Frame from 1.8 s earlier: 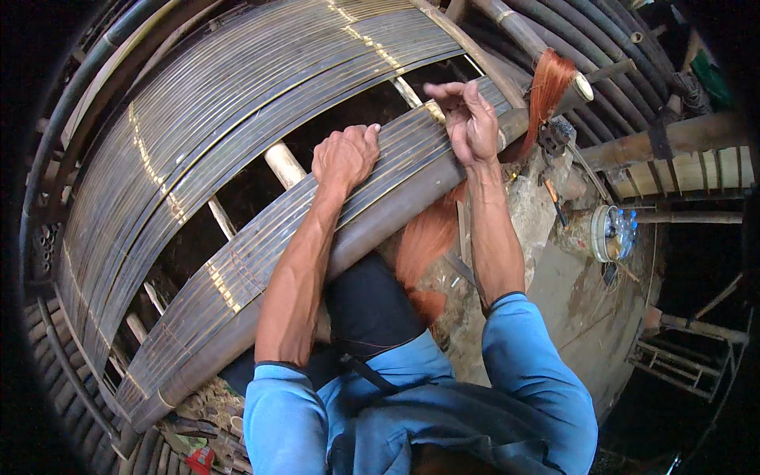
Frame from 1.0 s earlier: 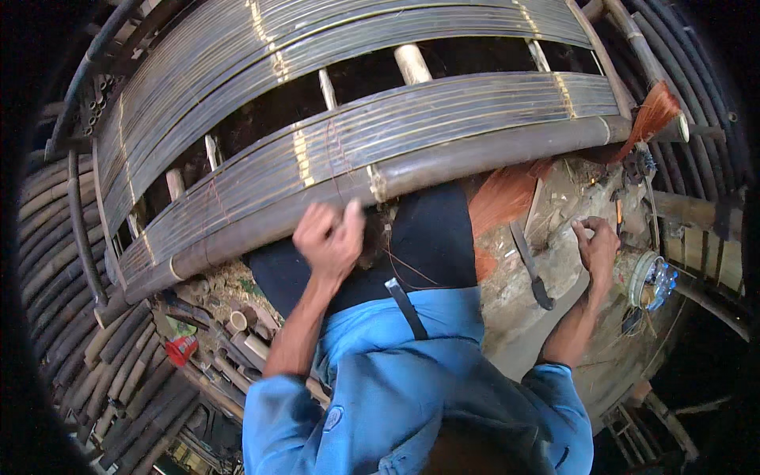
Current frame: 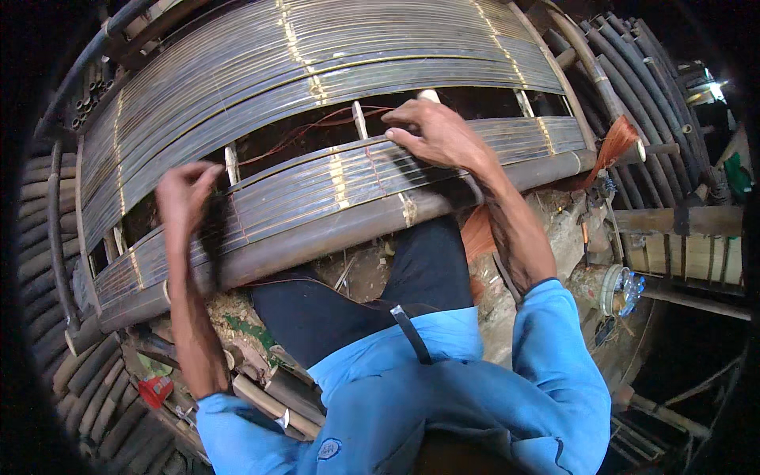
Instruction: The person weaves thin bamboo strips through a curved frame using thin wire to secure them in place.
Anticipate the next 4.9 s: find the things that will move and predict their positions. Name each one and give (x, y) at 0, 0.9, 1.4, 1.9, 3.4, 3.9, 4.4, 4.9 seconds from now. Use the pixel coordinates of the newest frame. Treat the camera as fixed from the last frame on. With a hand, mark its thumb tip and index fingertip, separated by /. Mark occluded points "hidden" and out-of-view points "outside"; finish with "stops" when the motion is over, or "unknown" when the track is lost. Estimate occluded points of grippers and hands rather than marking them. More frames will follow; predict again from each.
thin copper wire: (303, 131) (495, 190) (486, 205) (388, 148) (380, 285) stops
thin copper wire: (235, 220) (235, 220) (235, 220) (235, 220) (196, 266) (219, 165) (227, 169) (188, 252)
left hand: (215, 167)/(210, 169) (328, 136)/(318, 139) (345, 143)/(336, 152) (351, 144)/(334, 159) (176, 339)/(182, 329) (186, 184)/(188, 174) (197, 179)/(202, 136) (155, 331)/(159, 347)
right hand: (390, 133)/(388, 118) (649, 318)/(644, 299) (565, 308)/(576, 305) (376, 167)/(394, 166) (294, 246)/(299, 232) (260, 154)/(259, 145) (238, 162)/(243, 168) (245, 160)/(249, 155)

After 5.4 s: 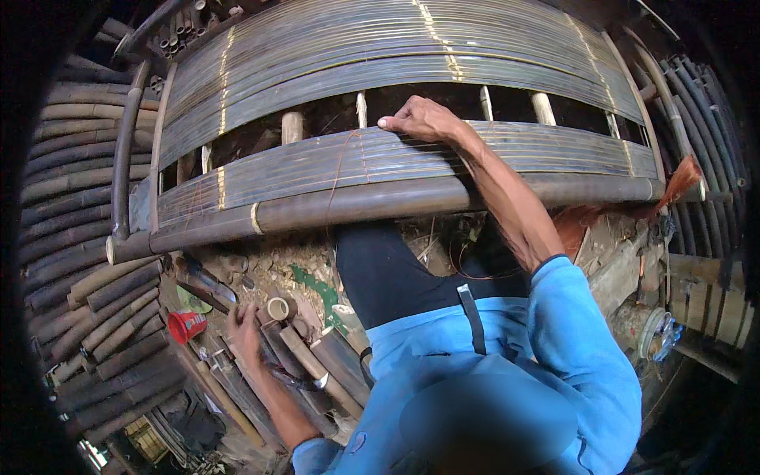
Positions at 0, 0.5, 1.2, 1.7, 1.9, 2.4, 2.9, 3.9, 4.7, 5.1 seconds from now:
thin copper wire: (332, 196) (318, 177) (278, 197) (317, 189) stops
thin copper wire: (194, 204) (194, 204) (194, 204) (175, 240) (154, 259) (212, 177) (190, 170) (208, 239) (166, 222) (169, 230)
left hand: (249, 306)/(237, 304) (270, 235)/(298, 249) (220, 287)/(202, 290) (166, 309)/(170, 305) (110, 356)/(106, 343) (200, 169)/(200, 161) (174, 181)/(171, 153) (218, 374)/(211, 379) (133, 256)/(141, 271) (131, 295)/(141, 302)
right hand: (380, 126)/(397, 133) (376, 127)/(393, 131) (382, 125)/(398, 124) (298, 123)/(301, 108) (236, 152)/(238, 145) (226, 168)/(230, 160) (205, 161)/(209, 165) (234, 165)/(261, 163) (233, 162)/(253, 157) (295, 111)/(292, 97)

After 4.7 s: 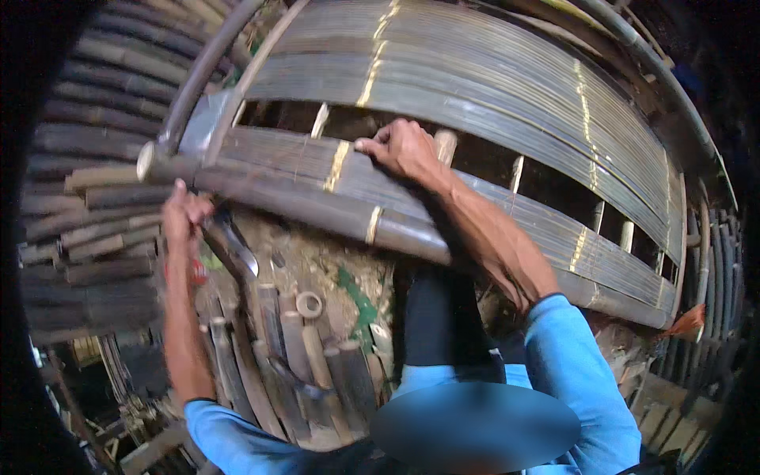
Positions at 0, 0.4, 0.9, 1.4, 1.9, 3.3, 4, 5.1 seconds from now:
thin bamboo strip: hidden (445, 122) (446, 129) (445, 166) (440, 160) stops
thin copper wire: (249, 166) (238, 173) (237, 179) (249, 167) (267, 172) (319, 131) (290, 141) (282, 178)
left hand: (180, 181)/(183, 205) (152, 222)/(162, 235) (160, 227)/(168, 243) (202, 192)/(177, 188) (229, 196)/(205, 210) (310, 121)/(312, 114) (253, 167)/(243, 168) (263, 221)/(266, 220)
right hand: (361, 143)/(379, 148) (451, 131)/(456, 116) (480, 144)/(473, 130) (469, 182)/(468, 174) (513, 176)/(519, 176) (330, 127)/(339, 124) (336, 115)/(341, 120) (355, 142)/(372, 154)

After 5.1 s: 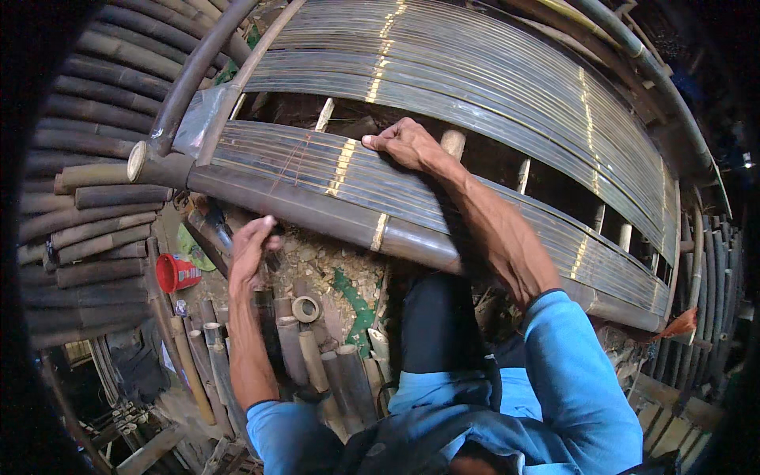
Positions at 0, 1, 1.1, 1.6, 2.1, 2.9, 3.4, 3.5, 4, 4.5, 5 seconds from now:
thin bamboo strip: (451, 165) (547, 205) (547, 205) (535, 204) (535, 208) (553, 210) (545, 208) (546, 207) (549, 211) (557, 212) hidden
thin copper wire: hidden (470, 246) (469, 249) (423, 169) (490, 173) (434, 207) (432, 212) (443, 209) (479, 223) (462, 275) (489, 219)
thin copper wire: (283, 176) (290, 155) (290, 155) (290, 155) (290, 155) (290, 155) (290, 155) (290, 155) (290, 155) (290, 155) hidden
left hand: (263, 221)/(266, 220) (439, 294)/(431, 278) (441, 291)/(436, 283) (270, 155)/(289, 134) (486, 166)/(480, 152) (265, 283)/(261, 295) (378, 250)/(364, 234) (419, 255)/(414, 244) (380, 240)/(391, 285) (450, 319)/(429, 348) (466, 328)/(454, 291)
right hand: (364, 142)/(379, 155) (556, 181)/(557, 179) (565, 187)/(565, 186) (530, 184)/(525, 171) (517, 188)/(508, 188) (539, 189)/(533, 180) (539, 202)/(536, 209) (539, 201)/(537, 209) (542, 205)/(540, 199) (476, 259)/(500, 254) (601, 269)/(606, 257)

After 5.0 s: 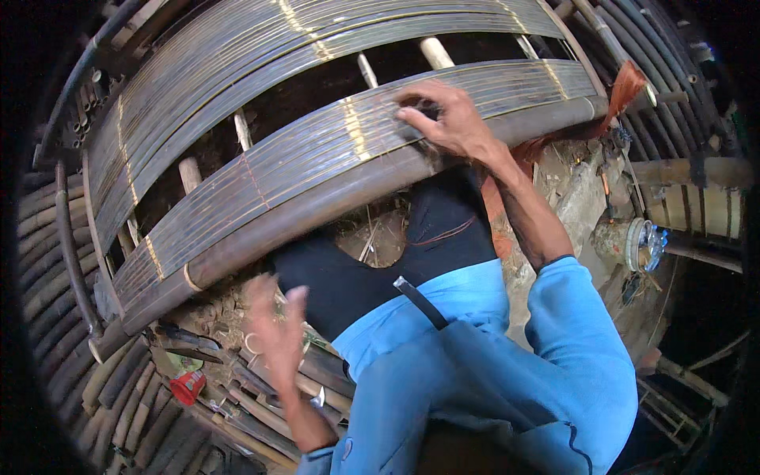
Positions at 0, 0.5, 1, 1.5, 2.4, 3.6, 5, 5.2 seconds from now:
thin copper wire: (445, 232) (416, 204) (328, 82) (378, 75) (325, 221) (250, 319) hidden hidden
left hand: (301, 294)/(267, 274) (421, 230)/(425, 243) (257, 117)/(248, 124) (357, 88)/(351, 73) (303, 470)/(301, 450) (290, 298)/(275, 285) (510, 134)/(501, 116) (534, 125)/(529, 96)
right hand: (397, 117)/(394, 100) (419, 183)/(391, 132) (386, 78)/(379, 71) (391, 79)/(389, 75) (335, 282)/(360, 255) (254, 294)/(271, 321) (540, 97)/(548, 101) (539, 94)/(541, 103)

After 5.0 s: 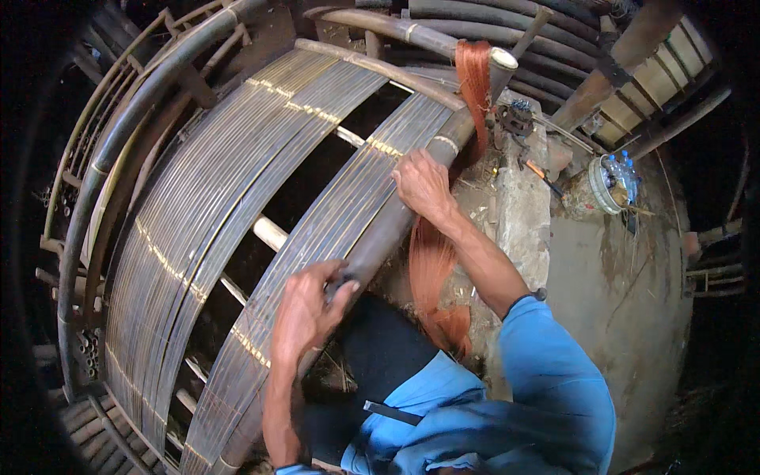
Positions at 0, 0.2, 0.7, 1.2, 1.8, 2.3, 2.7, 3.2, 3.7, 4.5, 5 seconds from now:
thin copper wire: (398, 180) (387, 179) (323, 142) (349, 133) (456, 151) (505, 196) (378, 149) (378, 143) (374, 139) (392, 147) (378, 179)
left hand: (352, 287)/(341, 267) (381, 242)/(364, 211) (276, 195)/(283, 201) (350, 149)/(352, 158) (337, 170)/(330, 177) (346, 166)/(344, 174) (366, 154)/(361, 142) (359, 146)/(358, 157) (351, 150)/(345, 160) (354, 148)/(350, 162) (354, 148)/(350, 153)
right hand: (394, 176)/(406, 173) (385, 182)/(396, 185) (373, 103)/(380, 107) (358, 136)/(368, 143) (562, 158)/(543, 159) (622, 244)/(631, 234) (398, 151)/(408, 128) (388, 148)/(392, 162) (392, 116)/(375, 137) (423, 110)/(407, 131) (393, 212)/(408, 227)

